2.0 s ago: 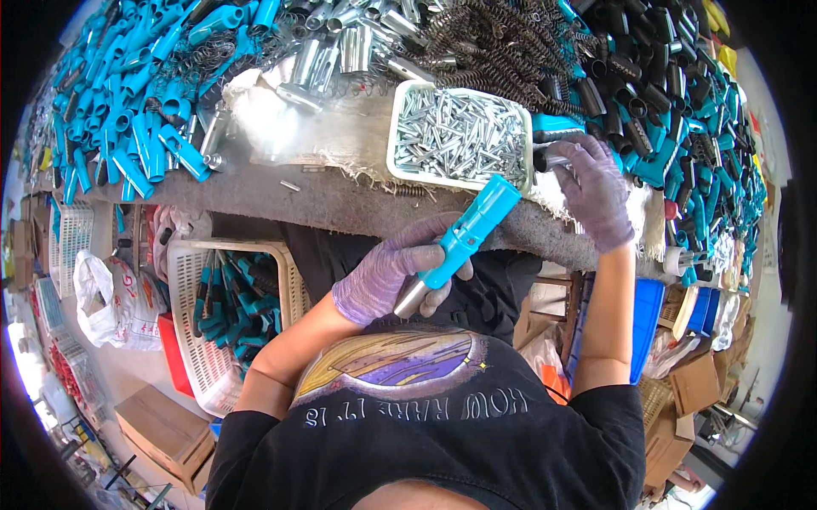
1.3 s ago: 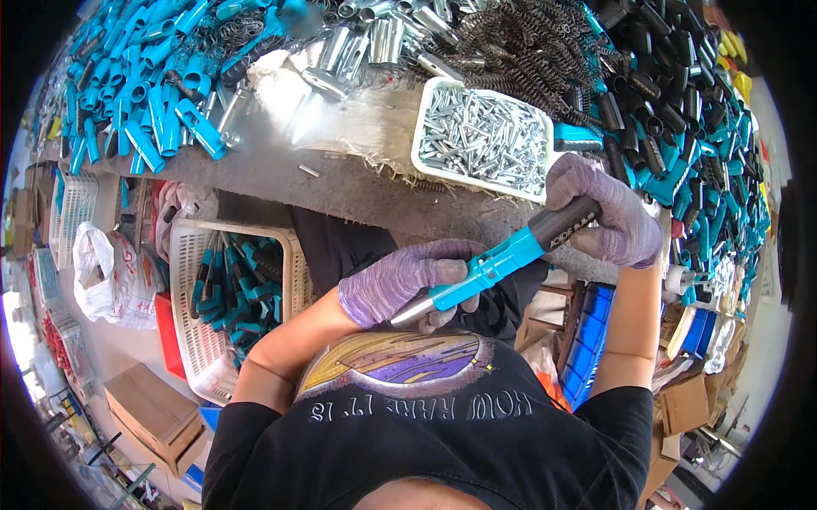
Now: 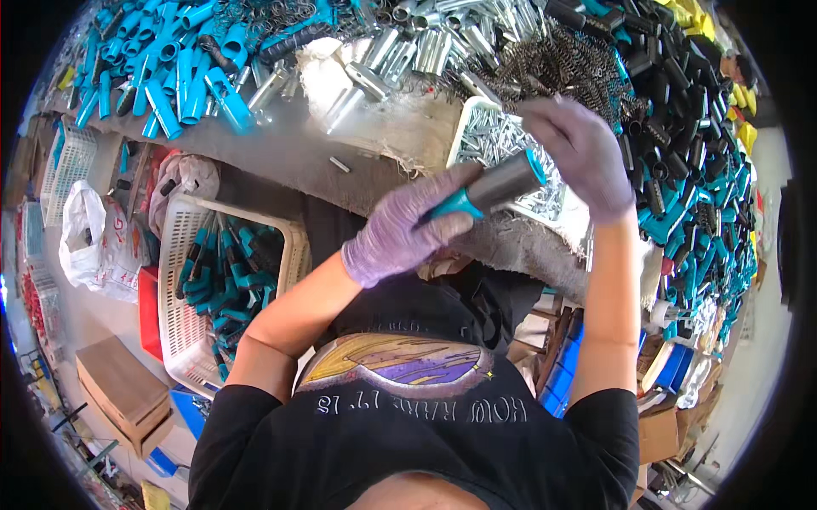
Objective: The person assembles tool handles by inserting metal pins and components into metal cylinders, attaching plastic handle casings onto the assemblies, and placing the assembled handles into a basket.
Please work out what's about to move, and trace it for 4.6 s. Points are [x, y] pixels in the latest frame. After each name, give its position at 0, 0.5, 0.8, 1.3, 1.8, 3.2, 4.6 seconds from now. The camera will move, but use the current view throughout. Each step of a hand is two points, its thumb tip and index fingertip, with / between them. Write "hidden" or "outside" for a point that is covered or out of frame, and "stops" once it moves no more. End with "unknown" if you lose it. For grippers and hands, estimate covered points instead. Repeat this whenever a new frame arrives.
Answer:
teal tool body with metal cylinder: [447, 208] [420, 140] [423, 139] [426, 151] [434, 168] [412, 155] [438, 173]
black grip sleeve: [504, 181] [459, 112] [463, 111] [471, 130] [475, 154] [454, 138] [492, 171]
dark coil spring: hidden hidden hidden [521, 90] [523, 150] [490, 127] hidden
teal angled handle casing: hidden hidden hidden hidden hidden [683, 166] [576, 180]
left hand: [465, 227]/[469, 169] [435, 159]/[427, 106] [438, 158]/[430, 105] [446, 172]/[442, 120] [448, 187]/[450, 137] [435, 173]/[421, 115] [452, 197]/[456, 150]
right hand: [528, 152]/[514, 140] [550, 74]/[548, 60] [565, 46]/[566, 34] [545, 104]/[537, 86] [532, 152]/[535, 141] [709, 206]/[688, 175] [577, 210]/[569, 159]

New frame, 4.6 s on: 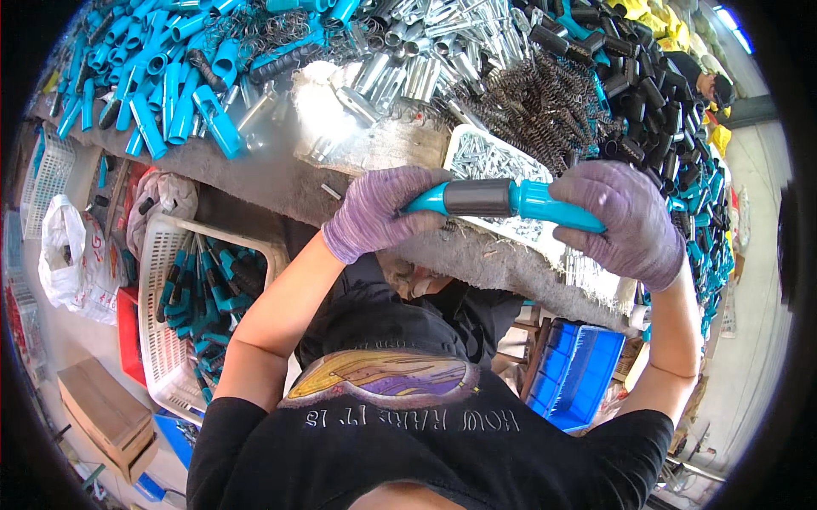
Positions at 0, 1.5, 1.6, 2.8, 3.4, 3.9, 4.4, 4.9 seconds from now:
teal tool body with metal cylinder: [428, 200] [469, 274] [474, 274] [436, 280] [270, 115] [379, 193] [375, 199] [369, 197]
black grip sleeve: [479, 198] [509, 271] [517, 275] [470, 268] [317, 198] hidden hidden hidden
teal angled handle casing: [562, 208] [603, 280] [603, 276] [561, 263] [360, 259] [353, 279] [353, 278] [336, 283]
left hand: [441, 223]/[445, 178] [473, 298]/[463, 265] [488, 300]/[478, 256] [450, 302]/[433, 276] [311, 148]/[308, 122] [396, 227]/[385, 192] [394, 228]/[382, 198] [387, 214]/[388, 205]
right hand: [562, 234]/[556, 190] [670, 259]/[635, 189] [668, 221]/[626, 184] [640, 260]/[581, 185] [409, 105]/[403, 100] [394, 38]/[392, 31] [402, 58]/[388, 46] [448, 21]/[431, 19]

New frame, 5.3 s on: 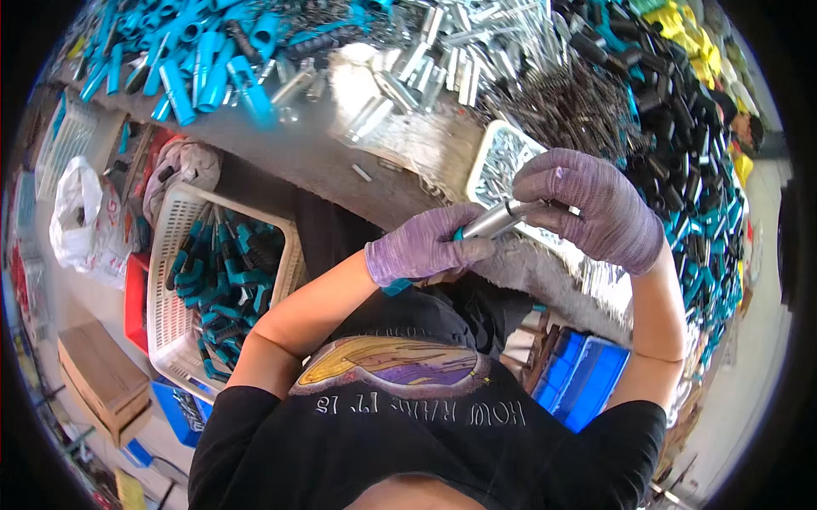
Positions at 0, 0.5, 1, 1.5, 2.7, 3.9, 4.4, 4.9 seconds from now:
teal tool body with metal cylinder: [470, 231] [485, 249] [483, 252] [483, 253] [477, 296] [437, 358] [425, 354] [427, 351]
black grip sleeve: hidden hidden hidden hidden [421, 305] [381, 370] [373, 368] [375, 361]
teal angled handle casing: [397, 286] hidden hidden hidden [384, 313] [340, 379] [332, 380] [337, 370]
silver metal insert: [530, 207] [552, 229] [555, 241] [561, 246] hidden hidden hidden hidden
left hand: [488, 244]/[488, 228] [511, 269]/[504, 243] [508, 274]/[504, 248] [505, 275]/[505, 256] [516, 297]/[516, 297] [477, 361]/[463, 365] [465, 358]/[455, 351] [464, 352]/[454, 357]
right hand: [534, 220]/[526, 196] [540, 243]/[545, 212] [544, 256]/[552, 233] [544, 261]/[551, 231] [554, 264]/[558, 251] [496, 331]/[511, 315] [486, 333]/[494, 314] [492, 326]/[498, 307]

